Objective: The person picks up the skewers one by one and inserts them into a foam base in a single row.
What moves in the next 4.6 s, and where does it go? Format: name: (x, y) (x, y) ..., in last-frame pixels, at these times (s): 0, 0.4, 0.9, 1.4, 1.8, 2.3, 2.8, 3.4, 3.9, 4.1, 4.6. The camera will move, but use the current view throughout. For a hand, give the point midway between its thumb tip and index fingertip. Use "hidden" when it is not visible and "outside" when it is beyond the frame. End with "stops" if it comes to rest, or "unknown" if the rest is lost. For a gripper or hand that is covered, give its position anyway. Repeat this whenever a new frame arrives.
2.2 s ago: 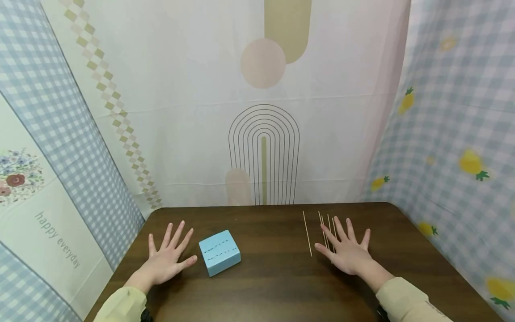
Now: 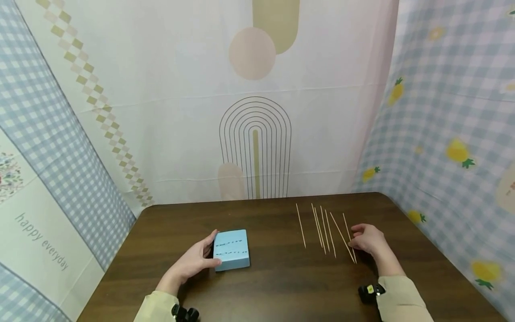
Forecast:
thin bamboo skewer: (349, 238) (350, 238) (355, 235) (336, 210) (296, 209) (270, 211) (249, 212) (226, 221) (222, 224) (221, 226) (219, 228)
right hand: (352, 236) (353, 235) (358, 231) (332, 214) (293, 213) (267, 213) (245, 220) (223, 227) (221, 232) stops

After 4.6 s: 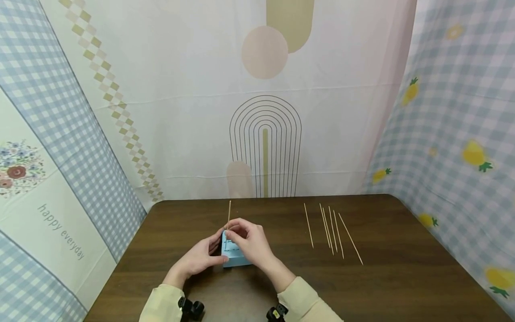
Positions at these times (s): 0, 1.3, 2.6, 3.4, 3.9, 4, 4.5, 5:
right hand: (227, 230) (225, 243) (228, 243) (294, 228) (322, 222) (326, 222) (343, 222) (350, 225)

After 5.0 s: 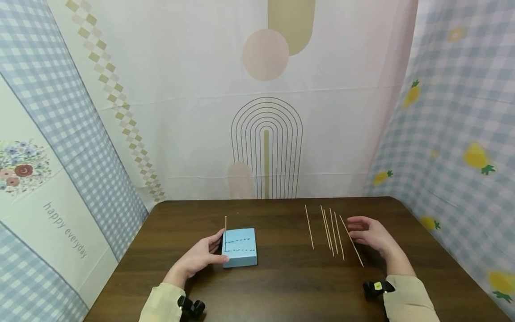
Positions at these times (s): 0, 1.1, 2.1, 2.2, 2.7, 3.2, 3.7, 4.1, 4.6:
thin bamboo skewer: (352, 241) (350, 241) (347, 240) (347, 240) (348, 239) (346, 229) (336, 222) (320, 218) (291, 223)
right hand: (351, 227) (352, 233) (352, 238) (352, 238) (354, 234) (351, 223) (340, 214) (325, 214) (293, 219)

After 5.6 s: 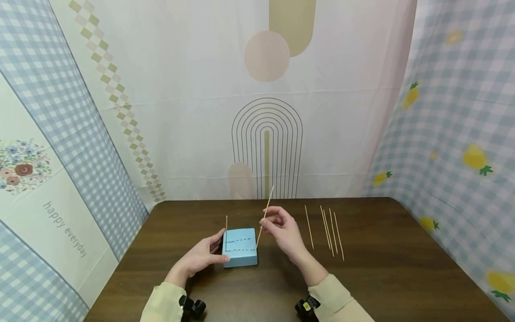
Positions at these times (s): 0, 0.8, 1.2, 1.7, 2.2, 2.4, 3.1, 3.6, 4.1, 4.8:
thin bamboo skewer: (264, 218) (244, 220) (239, 224) (236, 226) (234, 228) (234, 229) (232, 230) stops
right hand: (264, 217) (244, 220) (238, 224) (235, 227) (234, 228) (233, 230) (232, 233) (231, 235) stops

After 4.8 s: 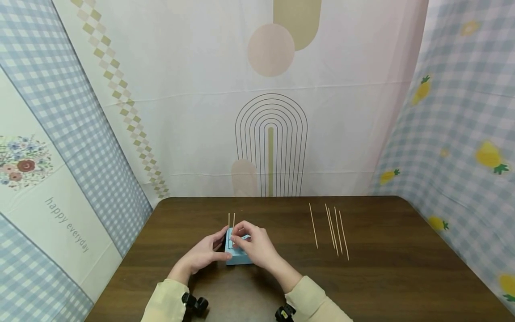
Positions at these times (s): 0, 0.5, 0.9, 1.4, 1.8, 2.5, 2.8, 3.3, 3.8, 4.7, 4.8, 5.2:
right hand: (234, 236) (234, 237) (234, 237) (234, 237) (244, 230) (294, 222) (330, 215) (347, 227) (343, 229) (348, 229) stops

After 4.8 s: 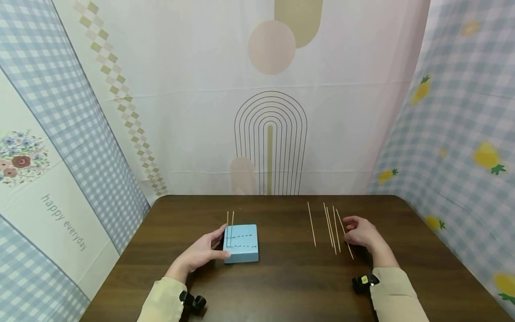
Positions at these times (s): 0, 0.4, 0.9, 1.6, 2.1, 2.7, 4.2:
thin bamboo skewer: (345, 234) (346, 232) (347, 232) (345, 231) (346, 230) (333, 224) (243, 213)
right hand: (346, 229) (347, 225) (349, 224) (348, 223) (348, 223) (336, 214) (241, 218)

